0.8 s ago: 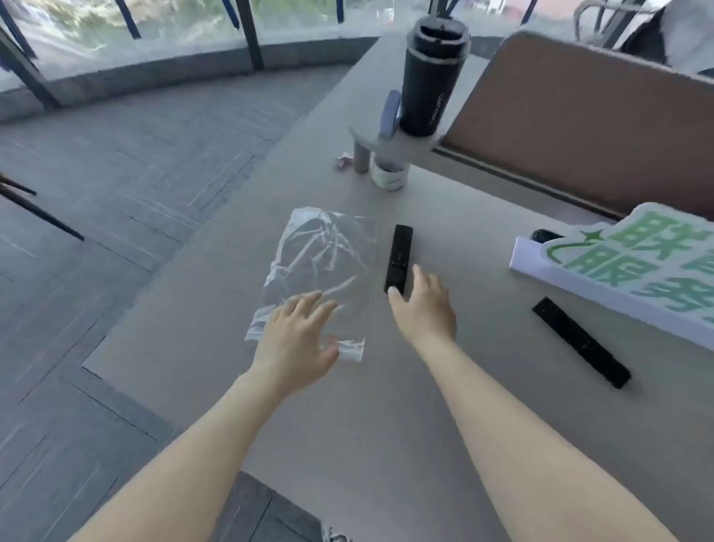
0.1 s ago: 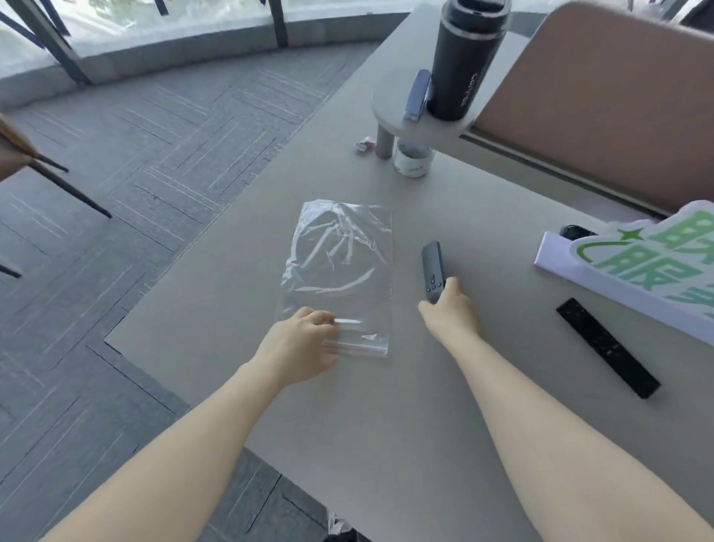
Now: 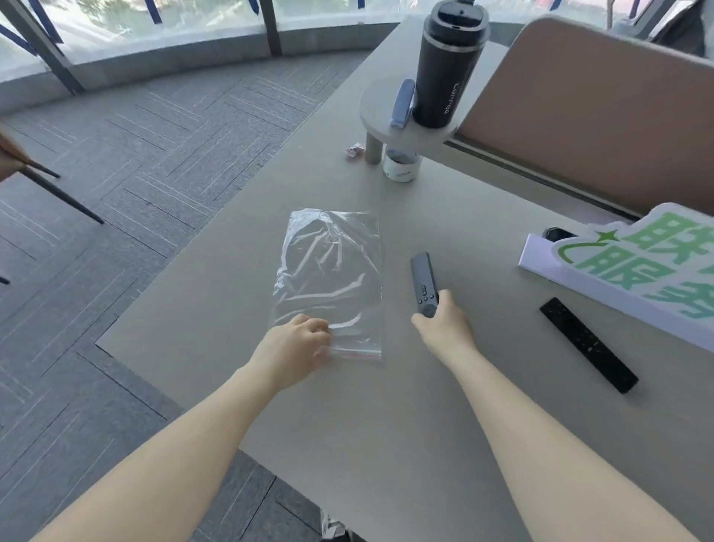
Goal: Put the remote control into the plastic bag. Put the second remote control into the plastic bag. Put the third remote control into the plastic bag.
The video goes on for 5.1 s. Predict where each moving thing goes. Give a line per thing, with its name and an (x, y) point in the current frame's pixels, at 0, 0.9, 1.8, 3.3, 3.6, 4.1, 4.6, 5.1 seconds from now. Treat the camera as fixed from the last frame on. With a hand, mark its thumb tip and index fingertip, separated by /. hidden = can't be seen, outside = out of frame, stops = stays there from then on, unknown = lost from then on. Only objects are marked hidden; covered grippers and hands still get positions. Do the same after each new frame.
clear plastic zip bag: (330, 283) (419, 327) (472, 342) (490, 359) (577, 397) (634, 412) (648, 429) (635, 428)
black remote control: (424, 284) (495, 360) (477, 327) hidden hidden hidden hidden hidden
black remote control: hidden outside outside outside outside outside (713, 431) hidden
left hand: (318, 359)/(322, 353) (470, 340)/(475, 345) (509, 355)/(507, 364) (573, 394)/(563, 409) (679, 431)/(681, 432) (697, 386)/(696, 384) outside (690, 386)/(688, 384)
right hand: (420, 317)/(431, 310) (484, 362)/(479, 372) (591, 380)/(610, 380) outside outside outside (698, 408)/(692, 427) (687, 410)/(689, 373)

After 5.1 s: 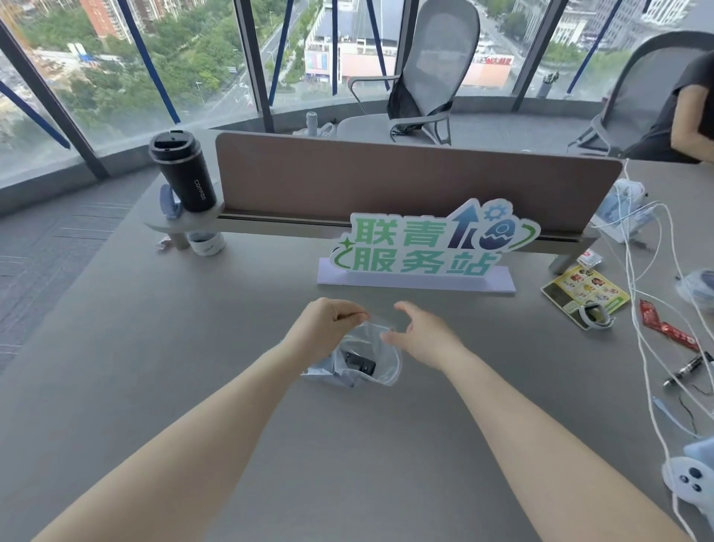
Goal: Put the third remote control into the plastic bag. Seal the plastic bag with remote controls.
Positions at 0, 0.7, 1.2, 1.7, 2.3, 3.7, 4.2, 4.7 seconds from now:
clear plastic zip bag: (351, 358) (349, 312) (364, 286) (343, 317) (335, 316) (221, 287) (199, 263) (209, 323)
left hand: (364, 316)/(369, 316) (275, 300)/(284, 301) (315, 261)/(316, 253) (353, 250)/(356, 255) (317, 244)/(326, 253) (142, 213)/(144, 220) (137, 255)/(135, 259) (150, 360)/(152, 363)
right hand: (384, 332)/(392, 310) (392, 244)/(369, 247) (435, 236)/(415, 233) (380, 256)/(383, 241) (336, 244)/(334, 253) (285, 204)/(293, 221) (250, 249)/(257, 261) (247, 365)/(255, 373)

